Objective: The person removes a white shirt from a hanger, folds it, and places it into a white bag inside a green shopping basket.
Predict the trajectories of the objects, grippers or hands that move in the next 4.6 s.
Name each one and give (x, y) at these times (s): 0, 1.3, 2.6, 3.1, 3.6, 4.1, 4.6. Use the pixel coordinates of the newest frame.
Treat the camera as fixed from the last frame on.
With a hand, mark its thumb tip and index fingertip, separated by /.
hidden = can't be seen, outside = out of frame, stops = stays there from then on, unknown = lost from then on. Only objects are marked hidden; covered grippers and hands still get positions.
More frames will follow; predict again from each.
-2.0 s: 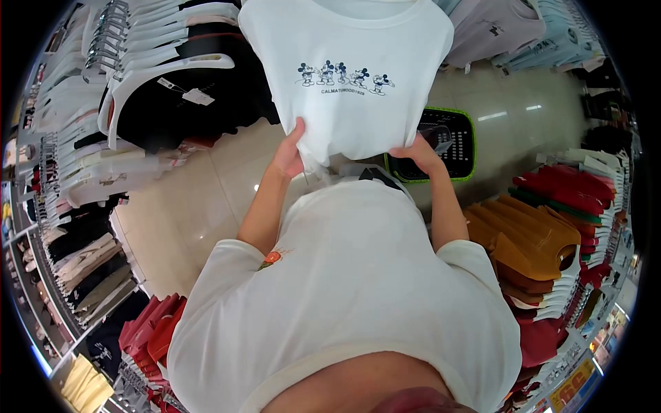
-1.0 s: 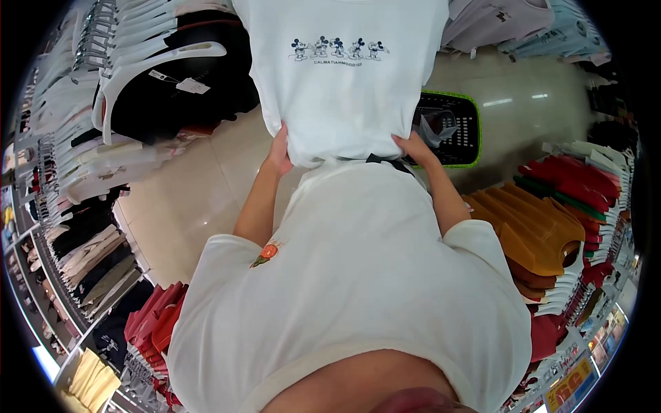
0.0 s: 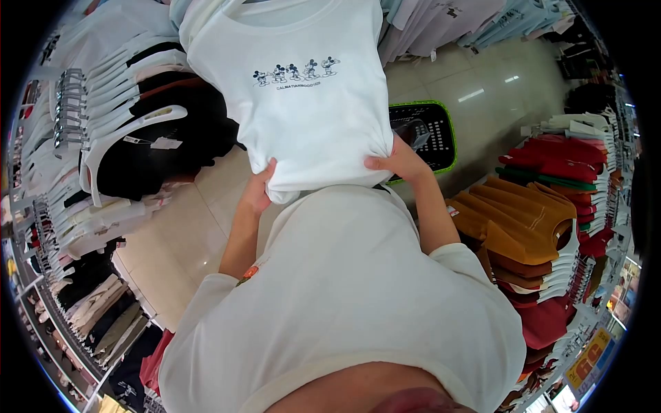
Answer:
white Mickey Mouse T-shirt: (308, 98) (302, 96) (302, 101) (296, 99) (294, 105) (300, 104) (301, 102)
left hand: (276, 159)/(280, 153) (291, 147)/(303, 130) (277, 139)/(291, 123) (285, 154)/(293, 125) (298, 164)/(305, 131) (295, 141)/(314, 127) (276, 137)/(298, 118)
right hand: (367, 150)/(362, 131) (350, 134)/(342, 118) (354, 138)/(355, 119) (357, 131)/(350, 114) (358, 129)/(333, 117) (352, 116)/(337, 109) (355, 112)/(345, 102)

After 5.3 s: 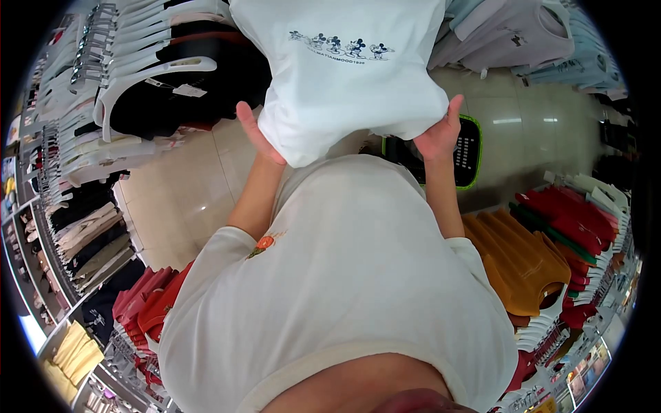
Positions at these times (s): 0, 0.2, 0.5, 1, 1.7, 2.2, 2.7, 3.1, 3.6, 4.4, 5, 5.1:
white Mickey Mouse T-shirt: (344, 67) (349, 62) (359, 54) (351, 48) (354, 48) (347, 38) (339, 24) (323, 29) (327, 29) (345, 17) (319, 21) (322, 23)
left hand: (236, 106)/(294, 76) (247, 87)/(299, 69) (268, 77)/(331, 59) (286, 79)/(306, 68) (359, 73)/(364, 57) (369, 65)/(374, 54) (347, 61)/(358, 50) (339, 73)/(352, 64) (325, 41)/(335, 29) unknown
right hand: (450, 96)/(423, 80) (433, 88)/(415, 76) (414, 86)/(404, 76) (441, 59)/(426, 53) (432, 52)/(426, 51) (373, 38)/(400, 14) (299, 77)/(292, 46) (334, 45)/(354, 15) (279, 85)/(277, 60) (298, 63)/(302, 28) (325, 54)/(336, 20) (336, 47)/(353, 15)

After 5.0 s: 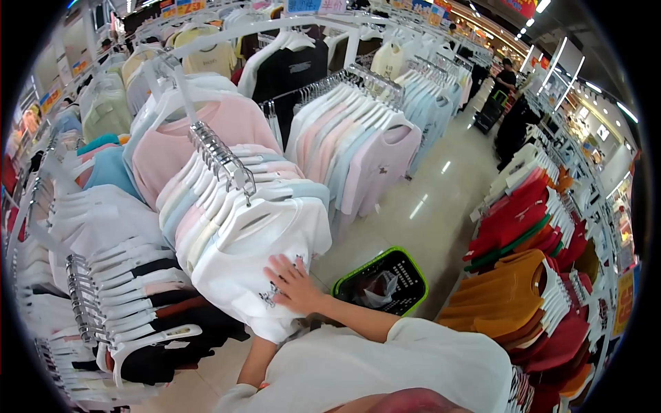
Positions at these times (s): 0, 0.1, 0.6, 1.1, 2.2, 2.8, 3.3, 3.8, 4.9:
white Mickey Mouse T-shirt: (258, 275) (260, 275) (255, 276) (271, 277) (268, 277) (269, 267) (277, 276) (276, 278) (272, 279)
right hand: (274, 297)/(268, 269) (278, 288)/(277, 260) (272, 307)/(268, 276) (297, 256)/(309, 236) (304, 283)/(306, 281) (329, 231)/(336, 223) (350, 227)/(341, 223) (351, 222)/(341, 221) (328, 240)/(329, 231)

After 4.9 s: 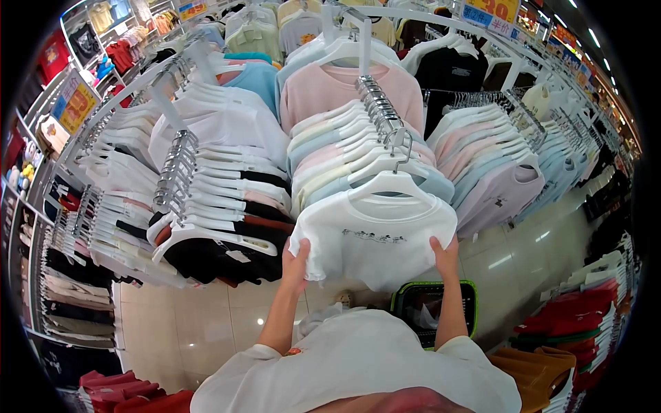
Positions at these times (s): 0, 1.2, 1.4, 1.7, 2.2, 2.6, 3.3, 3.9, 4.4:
white Mickey Mouse T-shirt: (372, 243) (369, 229) (368, 228) (359, 233) (354, 237) (362, 235) (356, 232) (356, 266) (357, 284)
left hand: (305, 238)/(310, 233) (312, 211)/(296, 199) (310, 206)/(303, 196) (306, 202)/(300, 195) (305, 199)/(296, 192) (336, 194)/(331, 193) (325, 197)/(321, 198) (321, 278)/(317, 280) (350, 273)/(347, 252)
right hand: (436, 234)/(438, 228) (422, 199)/(426, 190) (424, 200)/(426, 195) (426, 205)/(419, 206) (425, 208)/(413, 208) (439, 204)/(426, 203) (412, 227)/(398, 228) (397, 253)/(400, 248) (381, 275)/(372, 269)

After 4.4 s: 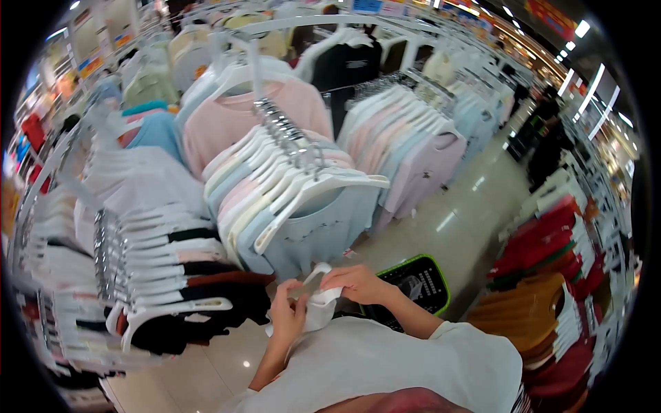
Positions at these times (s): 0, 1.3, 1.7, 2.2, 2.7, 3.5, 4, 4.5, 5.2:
white Mickey Mouse T-shirt: (318, 307) (340, 366) (324, 368) (306, 333) (290, 342) (294, 392) (276, 408) (263, 397) (311, 388)
left hand: (307, 299)/(297, 280) (331, 364)/(330, 356) (322, 364)/(324, 355) (271, 332)/(274, 324) (245, 343)/(245, 337) (238, 383)/(235, 381) (209, 390)/(208, 388) (204, 372)/(212, 373) (245, 376)/(246, 370)
right hand: (337, 291)/(326, 288) (344, 368)/(352, 353) (325, 367)/(335, 341) (342, 327)/(344, 324) (340, 354)/(348, 344) (343, 403)/(352, 397) outside outside outside/(365, 411)

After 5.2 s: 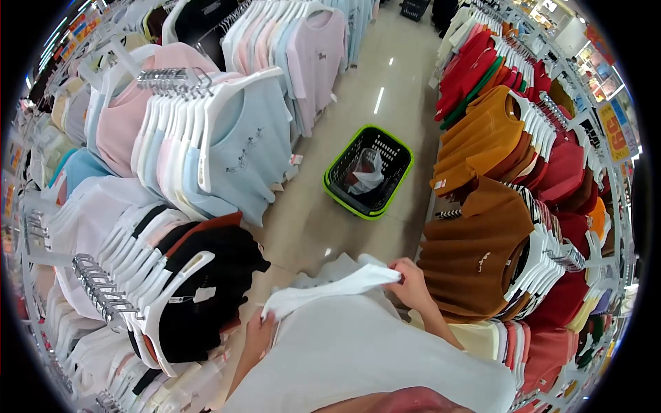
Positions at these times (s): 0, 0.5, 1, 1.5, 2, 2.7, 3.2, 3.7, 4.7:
white Mickey Mouse T-shirt: (330, 284) (356, 280) (350, 279) (331, 252) (298, 226) (278, 207) (213, 167) (260, 140) (285, 141)
left hand: (271, 314)/(269, 309) (301, 324)/(301, 325) (319, 329)/(317, 322) (277, 301)/(278, 294) (242, 254)/(245, 251) (227, 232)/(228, 227) (189, 127)/(193, 109) (284, 117)/(277, 112) (256, 160)/(265, 143)
right hand: (386, 283)/(392, 276) (417, 283)/(415, 270) (405, 266)/(398, 262) (388, 239)/(374, 232) (357, 218)/(357, 214) (351, 177)/(347, 176) (277, 192)/(261, 193) (276, 125)/(269, 113) (286, 119)/(283, 121)

